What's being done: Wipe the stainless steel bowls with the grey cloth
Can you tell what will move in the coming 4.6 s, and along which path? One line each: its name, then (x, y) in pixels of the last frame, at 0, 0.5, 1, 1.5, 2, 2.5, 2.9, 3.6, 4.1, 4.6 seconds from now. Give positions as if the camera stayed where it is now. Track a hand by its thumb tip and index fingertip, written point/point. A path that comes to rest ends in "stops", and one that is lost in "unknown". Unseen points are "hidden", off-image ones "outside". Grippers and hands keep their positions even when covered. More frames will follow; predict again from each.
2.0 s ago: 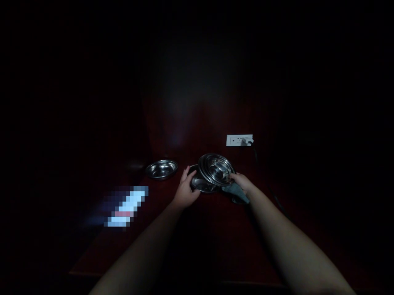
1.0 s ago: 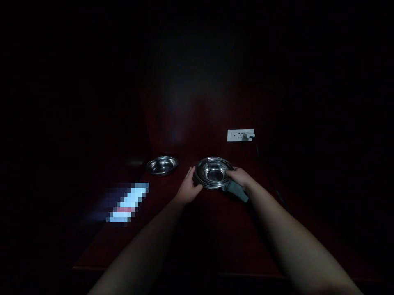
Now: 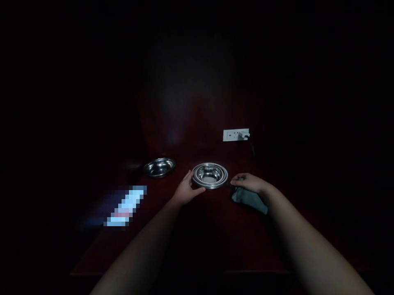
grey cloth: (249, 199) (240, 191) (234, 183) (221, 192) (210, 195) (203, 187) (209, 183) (208, 184) stops
stack of nested steel bowls: (210, 175) (216, 171) (221, 164) stops
left hand: (205, 190)/(195, 170) (213, 183)/(201, 167) (216, 173)/(207, 162) (218, 187)/(218, 187) (208, 183)/(206, 178) (200, 178)/(204, 173) (201, 176)/(205, 173) (201, 180)/(194, 173) (198, 176)/(193, 172) unknown
right hand: (230, 183)/(231, 183) (235, 171)/(236, 175) (238, 174)/(237, 171) (221, 177)/(223, 175) (214, 191)/(213, 195) (208, 185)/(206, 183) (211, 181)/(212, 177) (215, 177)/(223, 183) (218, 177)/(221, 180) (209, 194)/(208, 178)

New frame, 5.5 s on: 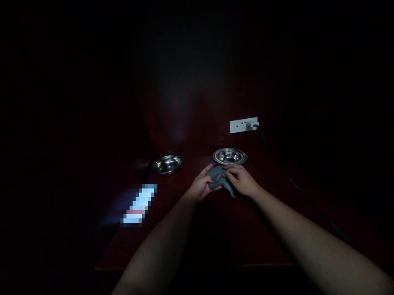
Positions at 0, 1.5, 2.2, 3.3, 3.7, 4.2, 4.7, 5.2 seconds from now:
grey cloth: (220, 179) (224, 174) (225, 178) (246, 158) (243, 176) (242, 172) (220, 189) (227, 172)
stainless steel bowl: (167, 165) (168, 162) (171, 164) (217, 176) (217, 181) (216, 172) (212, 173) (218, 177)
left hand: (213, 182)/(212, 165) (182, 170)/(179, 166) (174, 167)/(172, 170) (197, 166)/(199, 165) (197, 170)/(201, 169) (195, 167)/(198, 166) (195, 166)/(213, 173) (205, 179)/(211, 175)
right hand: (226, 173)/(223, 175) (228, 171)/(227, 172) (229, 173)/(226, 171) (238, 160)/(236, 160) (236, 161)/(231, 162) (231, 170)/(229, 166) (223, 194)/(217, 192) (229, 171)/(226, 170)

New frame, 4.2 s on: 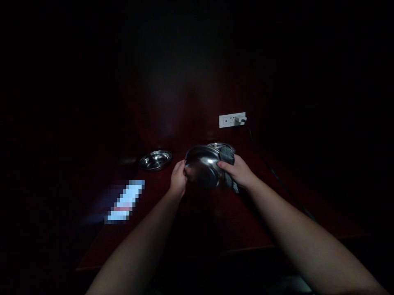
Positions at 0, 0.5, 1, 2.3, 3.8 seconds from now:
grey cloth: (228, 166) (207, 182) (214, 166) (204, 178) (206, 182)
stainless steel bowl: (204, 166) (200, 167) (206, 172) (215, 174) (215, 175)
left hand: (184, 161)/(187, 161) (183, 161)/(201, 168) (193, 173)/(200, 170) (198, 167)/(206, 166) (200, 169)/(205, 166)
right hand: (218, 164)/(216, 159) (210, 187)/(204, 185) (216, 164)/(213, 164) (208, 185)/(206, 182) (204, 180)/(202, 186)

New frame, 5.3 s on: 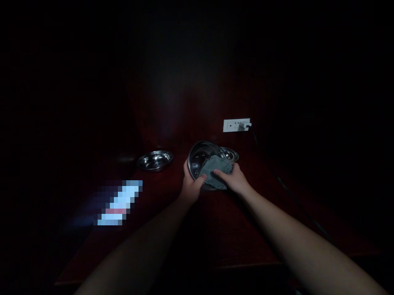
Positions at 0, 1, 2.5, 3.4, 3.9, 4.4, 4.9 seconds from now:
grey cloth: (215, 171) (216, 175) (220, 173) (224, 173) (224, 169) stops
stainless steel bowl: (207, 165) (213, 169) (212, 169) (214, 172) (215, 166) (215, 167) (214, 164)
left hand: (205, 176)/(192, 157) (210, 180)/(196, 158) (207, 179)/(196, 158) (205, 179)/(201, 161) (210, 180)/(209, 171) (208, 182)/(208, 171) (211, 178)/(209, 167)
right hand: (217, 171)/(227, 164) (225, 163)/(233, 160) (223, 171)/(233, 159) (225, 174)/(225, 169) (225, 169)/(225, 166) (227, 169)/(227, 166) (223, 166)/(223, 164)

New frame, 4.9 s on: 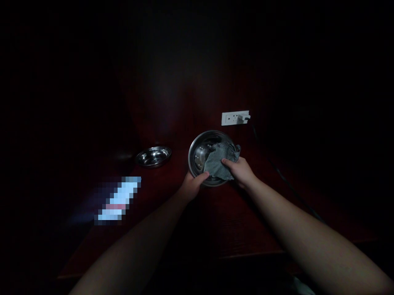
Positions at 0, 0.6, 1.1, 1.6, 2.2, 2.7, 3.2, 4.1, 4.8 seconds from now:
grey cloth: (220, 161) (207, 166) (205, 166) (205, 165) (206, 171) (207, 168) (206, 174) (210, 174) (209, 178)
stainless steel bowl: (212, 158) (204, 157) (204, 158) (211, 156) (204, 156) (207, 152) (206, 157) (210, 159) (211, 160)
left hand: (209, 172)/(207, 161) (195, 161)/(200, 159) (191, 160)/(194, 158) (203, 163)/(206, 160) (188, 156)/(194, 154) (198, 161)/(204, 158) (192, 159)/(202, 157) (200, 163)/(204, 160) (200, 164)/(200, 160)
right hand: (222, 160)/(221, 157) (213, 188)/(209, 160) (209, 186)/(203, 177) (202, 186)/(197, 175) (203, 189)/(195, 174) (205, 183)/(195, 172) (205, 187)/(194, 176) (210, 183)/(207, 182) (213, 172)/(206, 178)

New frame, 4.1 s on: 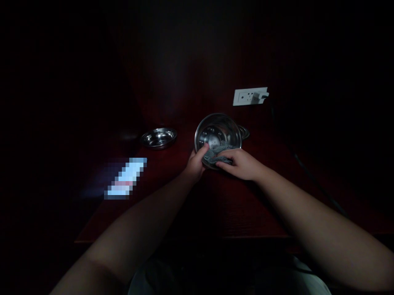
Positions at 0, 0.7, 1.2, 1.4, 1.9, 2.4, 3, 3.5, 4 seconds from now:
grey cloth: (217, 157) (217, 160) (220, 166) (224, 170) (225, 172) (221, 176) (222, 162) (221, 152) (223, 148)
stainless steel bowl: (218, 141) (218, 142) (224, 147) (226, 149) (225, 149) (225, 149) (224, 149) (224, 149) (227, 152)
left hand: (207, 144)/(211, 142) (207, 145)/(207, 142) (213, 149)/(212, 147) (214, 151)/(214, 148) (215, 151)/(216, 149) (211, 150)/(213, 149) (215, 150)/(215, 147) (214, 151)/(212, 146) (216, 153)/(216, 147)
right hand: (217, 165)/(214, 165) (221, 154)/(212, 161) (218, 166)/(213, 164) (219, 165)/(219, 167) (218, 163)/(218, 166) (212, 163)/(209, 164) (223, 158)/(219, 157) (222, 157)/(221, 145) (222, 159)/(218, 141)

